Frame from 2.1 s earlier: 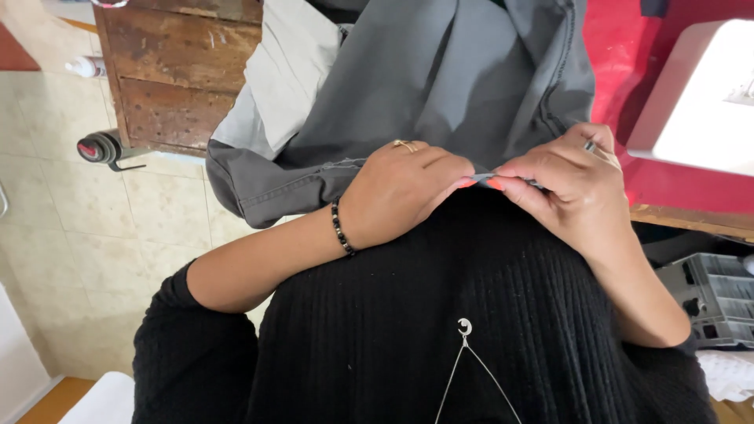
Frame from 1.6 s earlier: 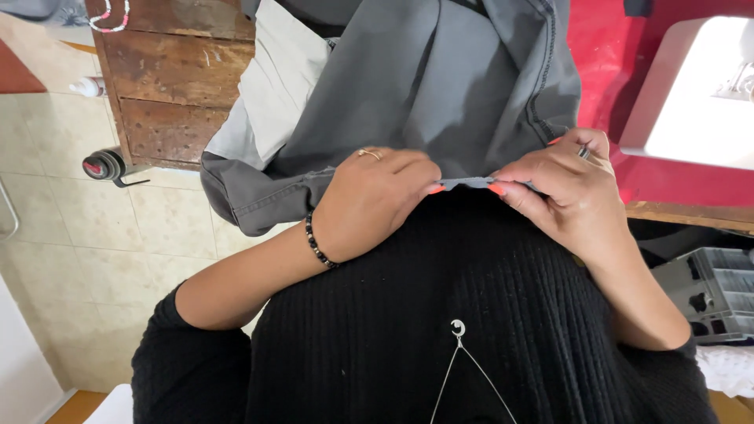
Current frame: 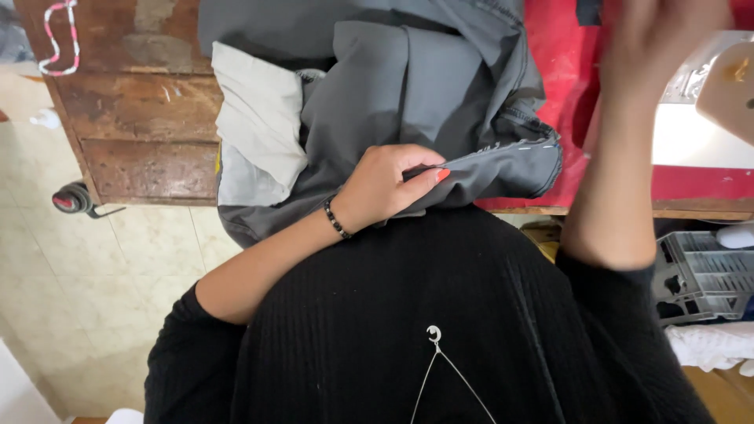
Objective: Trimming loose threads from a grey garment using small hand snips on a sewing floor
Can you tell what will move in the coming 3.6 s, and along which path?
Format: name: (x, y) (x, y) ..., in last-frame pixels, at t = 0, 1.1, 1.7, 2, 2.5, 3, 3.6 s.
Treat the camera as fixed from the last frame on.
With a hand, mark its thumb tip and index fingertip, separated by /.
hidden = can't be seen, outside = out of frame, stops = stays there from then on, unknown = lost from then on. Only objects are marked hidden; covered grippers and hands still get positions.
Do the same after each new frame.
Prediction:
grey trousers: (395, 118) (404, 136) (402, 132) (397, 129) (394, 132) (383, 140) (384, 143)
left hand: (442, 174)/(447, 167) (443, 197)/(450, 188) (440, 190)/(451, 183) (440, 192)/(453, 186) (391, 208)/(394, 195) (377, 202)/(372, 194) (365, 201)/(381, 211)

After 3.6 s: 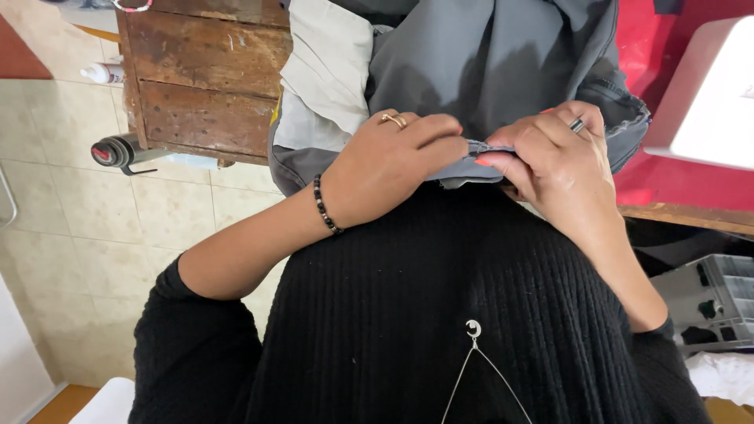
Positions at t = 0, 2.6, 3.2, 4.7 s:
grey trousers: (465, 80) (474, 57) (482, 73) (475, 85)
sewing pin: hidden hidden (485, 148) (452, 175)
left hand: (435, 142)/(453, 151) (461, 128)/(472, 122) (467, 130)/(477, 128) (456, 152)/(464, 149)
right hand: (480, 158)/(494, 144) outside/(749, 35) (490, 161)/(500, 163) (456, 174)/(460, 171)

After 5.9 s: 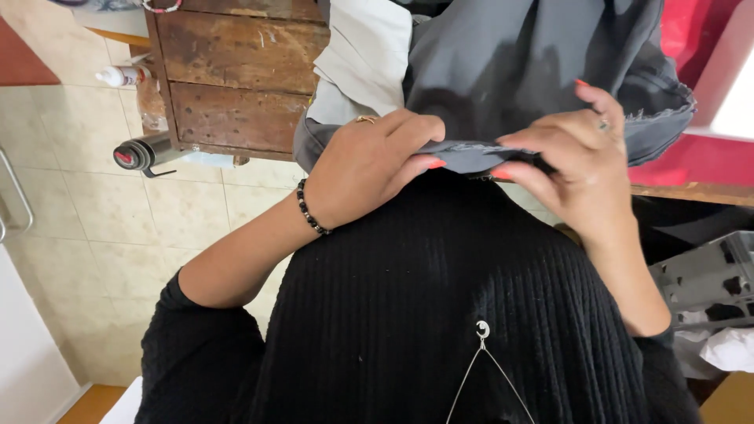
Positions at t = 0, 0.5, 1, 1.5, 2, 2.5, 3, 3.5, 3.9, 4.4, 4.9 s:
grey trousers: (495, 77) (485, 79) (480, 80) (483, 80) (484, 87) (488, 83) (510, 85) (513, 82) (514, 76) (492, 77) (490, 78)
left hand: (433, 153)/(431, 140) (429, 149)/(409, 165) (423, 155)/(409, 167) (433, 174)/(421, 183) (416, 152)/(415, 160) (415, 149)/(419, 176) (450, 162)/(453, 176) (415, 151)/(447, 165) (436, 153)/(432, 152) (423, 160)/(410, 151) (401, 145)/(392, 152)
right hand: (496, 160)/(510, 139) (488, 160)/(490, 163) (464, 166)/(461, 172) (460, 170)/(462, 163) (473, 176)/(464, 182) (465, 180)/(470, 169) (462, 166)/(466, 158) (470, 147)/(476, 149) (474, 154)/(468, 153) (465, 174)/(466, 149) (471, 166)/(472, 143)

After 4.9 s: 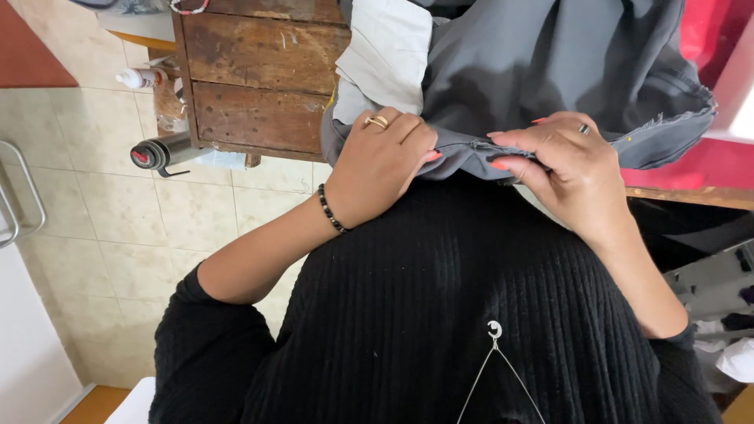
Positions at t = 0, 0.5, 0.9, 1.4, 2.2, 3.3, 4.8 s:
grey trousers: (518, 77) (521, 71) (524, 65) (520, 37) (536, 58) (528, 60) (530, 62)
blue-handled thread snips: hidden hidden hidden (683, 128) hidden (530, 111) (530, 154)
left hand: (427, 142)/(418, 149) (394, 160)/(357, 115) (343, 107)/(342, 116) outside (499, 105)/(482, 112) (496, 124)/(486, 141) (493, 121)/(488, 136)
right hand: (497, 163)/(499, 140) (527, 117)/(523, 111) (513, 144)/(518, 130) (500, 115)/(509, 109) (661, 131)/(669, 102) (505, 121)/(505, 107) (553, 150)/(536, 156)

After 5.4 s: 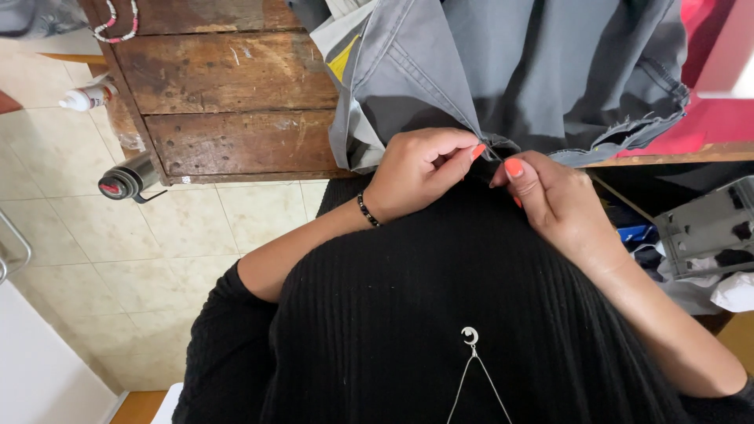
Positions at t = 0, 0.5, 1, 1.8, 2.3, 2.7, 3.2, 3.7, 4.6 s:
grey trousers: (509, 73) (509, 73) (511, 72) (521, 74) (527, 75) (530, 76) (530, 77) (524, 72) (522, 71)
blue-handled thread snips: (498, 159) (495, 155) (551, 155) (526, 138) (533, 137) (524, 134) (510, 156) (504, 150) (506, 118)
left hand: (476, 150)/(472, 162) (474, 149)/(482, 150) (476, 154)/(473, 161) (494, 153)/(476, 160) (487, 154)/(479, 162) (488, 153)/(483, 163) (492, 149)/(485, 168) (489, 147)/(482, 164) (483, 148)/(480, 156)
right hand: (512, 165)/(498, 186) (503, 162)/(495, 173) (500, 158)/(519, 145) (501, 143)/(509, 148) (500, 142)/(503, 136) (511, 141)/(516, 124) (530, 163)/(513, 172) (518, 155)/(506, 166) (503, 131)/(511, 132)

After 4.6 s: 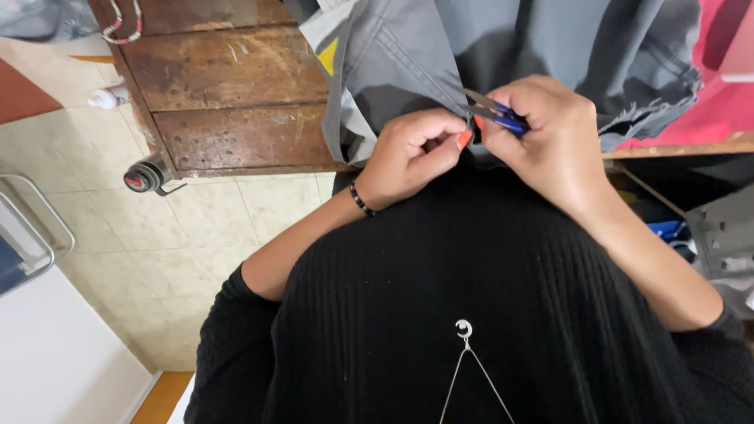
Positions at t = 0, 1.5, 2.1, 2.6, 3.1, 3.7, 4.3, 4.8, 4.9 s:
grey trousers: (504, 61) (513, 67) (531, 73) (517, 81) (508, 79) (504, 74) (500, 74) (496, 69) (497, 69)
blue-handled thread snips: (492, 111) (535, 130) (539, 156) (494, 160) (487, 158) (489, 159) (487, 156) (510, 145) (501, 132)
left hand: (465, 143)/(463, 150) (483, 158)/(451, 172) (484, 150)/(449, 177) (475, 158)/(447, 183) (465, 159)/(448, 175) (460, 156)/(451, 170) (461, 159)/(460, 168) (458, 158)/(461, 159) (458, 157)/(460, 156)
right hand: (488, 124)/(496, 126) (509, 126)/(523, 125) (567, 172)/(542, 162) (504, 175)/(507, 178) (494, 171)/(505, 176) (505, 169)/(498, 188) (496, 167)/(500, 184) (479, 151)/(482, 122) (493, 142)/(497, 116)

